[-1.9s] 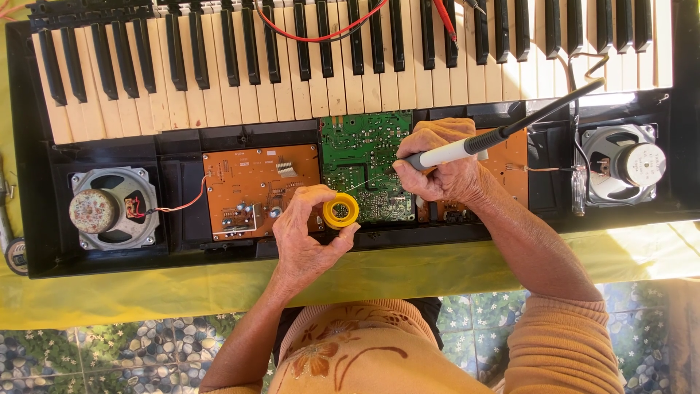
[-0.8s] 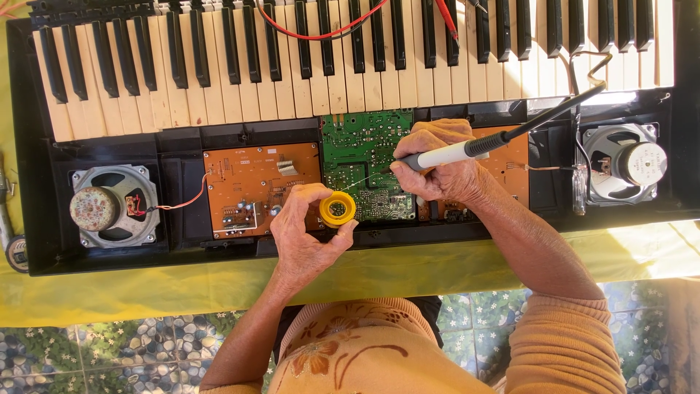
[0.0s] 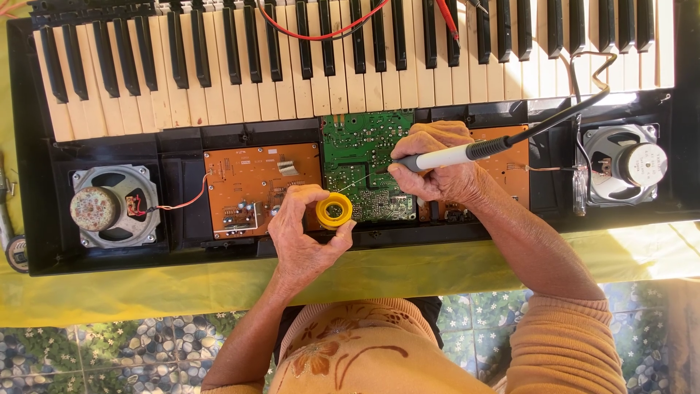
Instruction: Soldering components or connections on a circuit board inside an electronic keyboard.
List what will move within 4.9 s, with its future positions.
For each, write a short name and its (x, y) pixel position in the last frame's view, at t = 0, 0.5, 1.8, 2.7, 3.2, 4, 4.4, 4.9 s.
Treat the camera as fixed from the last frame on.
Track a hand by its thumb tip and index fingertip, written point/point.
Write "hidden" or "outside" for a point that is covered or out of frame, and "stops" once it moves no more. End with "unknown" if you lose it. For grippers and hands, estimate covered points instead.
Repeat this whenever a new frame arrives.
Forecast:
yellow solder wire dispenser: (334, 210) (328, 213) (314, 211) (313, 210) stops
white and grey soldering iron: (437, 159) (436, 150) (416, 154) (416, 154) (415, 155) stops
left hand: (349, 218)/(328, 196) (344, 217)/(321, 198) (329, 216)/(306, 197) stops
right hand: (389, 162)/(392, 158) (386, 153)/(390, 149) (369, 155)/(375, 154) (367, 156)/(372, 153) (367, 157)/(372, 153) (365, 161)/(370, 155) stops

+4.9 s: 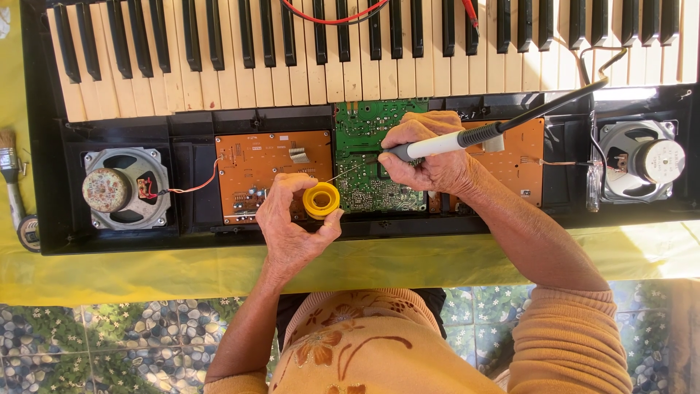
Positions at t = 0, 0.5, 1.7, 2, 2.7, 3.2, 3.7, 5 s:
left hand: (337, 206)/(316, 184) (337, 207)/(315, 185) (337, 215)/(315, 184) (337, 215)/(316, 186) (331, 207)/(305, 183) (337, 211)/(313, 184) (336, 219)/(313, 191) (330, 208)/(300, 179)

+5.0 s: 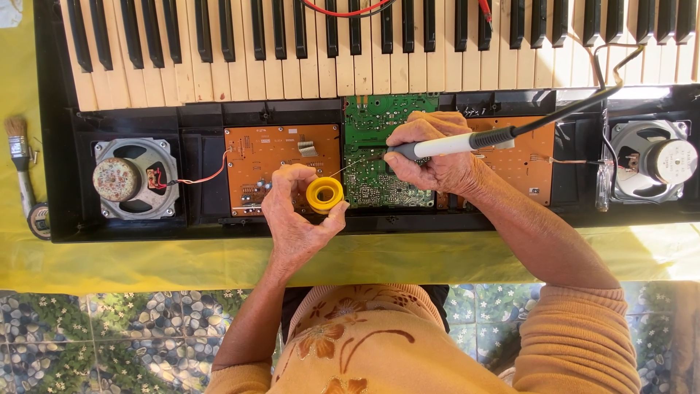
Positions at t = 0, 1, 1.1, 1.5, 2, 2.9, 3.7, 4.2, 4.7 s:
white and grey soldering iron: (435, 148) (433, 149) (434, 149) (431, 149) (432, 150) (428, 152) stops
right hand: (387, 150)/(389, 144) (381, 152)/(385, 144) (381, 151)/(386, 143) (379, 151)/(383, 140) (380, 152)/(385, 143) (377, 158)/(381, 147) (375, 164)/(378, 154) stops

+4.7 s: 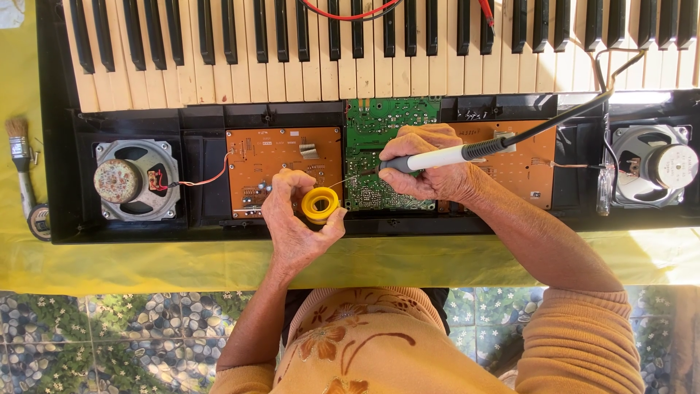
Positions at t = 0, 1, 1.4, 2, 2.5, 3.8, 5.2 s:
left hand: (339, 209)/(312, 185) (330, 203)/(296, 183) (331, 201)/(299, 182) (332, 201)/(299, 183) (335, 203)/(305, 183) (332, 215)/(299, 196) (338, 215)/(307, 195)

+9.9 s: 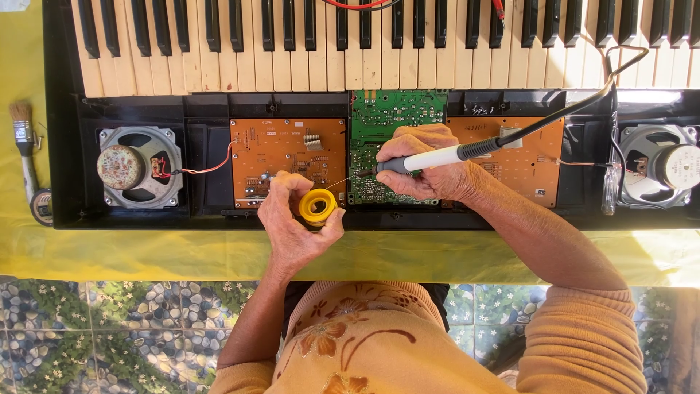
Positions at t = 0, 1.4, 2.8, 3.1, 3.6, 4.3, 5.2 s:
yellow solder wire dispenser: (317, 207) (318, 207) (302, 210) (308, 208) (331, 206) stops
white and grey soldering iron: (425, 160) (423, 160) (444, 152) (450, 149) (446, 142) (478, 247) (481, 248)
left hand: (340, 207)/(308, 187) (339, 205)/(309, 189) (320, 219)/(298, 199) (328, 218)/(308, 193) (350, 216)/(333, 192) stops
right hand: (376, 168)/(380, 159) (376, 170)/(378, 160) (392, 164)/(393, 150) (393, 159)/(393, 143) (390, 156)/(389, 139) (434, 220)/(441, 207) (437, 233)/(451, 217)

